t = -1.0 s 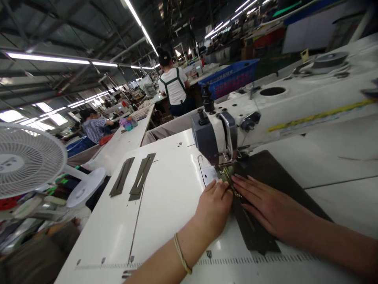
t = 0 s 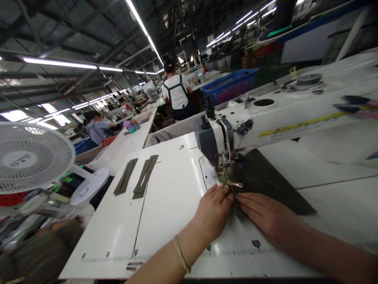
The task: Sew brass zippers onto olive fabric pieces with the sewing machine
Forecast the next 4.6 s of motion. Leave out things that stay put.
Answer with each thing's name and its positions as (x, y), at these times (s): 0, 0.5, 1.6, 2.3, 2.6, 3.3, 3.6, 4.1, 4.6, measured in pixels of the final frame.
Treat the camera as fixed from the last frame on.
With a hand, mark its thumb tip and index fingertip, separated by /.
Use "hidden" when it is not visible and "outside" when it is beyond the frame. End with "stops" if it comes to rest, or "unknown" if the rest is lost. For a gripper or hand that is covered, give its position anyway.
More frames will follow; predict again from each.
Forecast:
olive fabric piece with brass zipper: (263, 183) (261, 179) (250, 176) (254, 176) (253, 178) (256, 174) (255, 175) (253, 175) (249, 171)
left hand: (231, 203)/(234, 196) (228, 197)/(232, 192) (225, 190)/(228, 187) (227, 188)/(230, 181) (225, 187)/(229, 180) (227, 186)/(228, 186) (223, 189)/(228, 184) (222, 191)/(228, 187) (223, 187)/(226, 183)
right hand: (251, 209)/(235, 205) (248, 204)/(233, 201) (229, 171)/(231, 175) (228, 168)/(235, 171) (231, 171)/(231, 172) (235, 182)/(225, 175) (238, 200)/(227, 187) (240, 194)/(226, 189) (238, 188)/(225, 182)

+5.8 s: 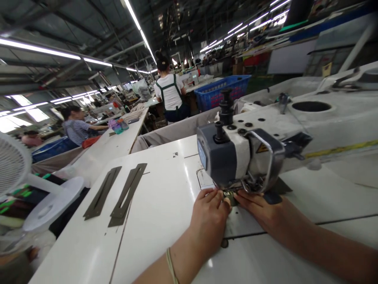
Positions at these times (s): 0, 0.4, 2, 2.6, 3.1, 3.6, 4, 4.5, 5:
olive fabric piece with brass zipper: (260, 188) (259, 187) (309, 236) (295, 224) (292, 225) (297, 224) (302, 225) (294, 219) (293, 221)
left hand: (231, 203)/(231, 206) (230, 202)/(229, 205) (229, 218)/(235, 231) (335, 281)/(323, 239) (227, 210)/(229, 203) (231, 205)/(233, 204) (231, 203)/(233, 205) (229, 200)/(230, 204) (228, 201)/(231, 205)

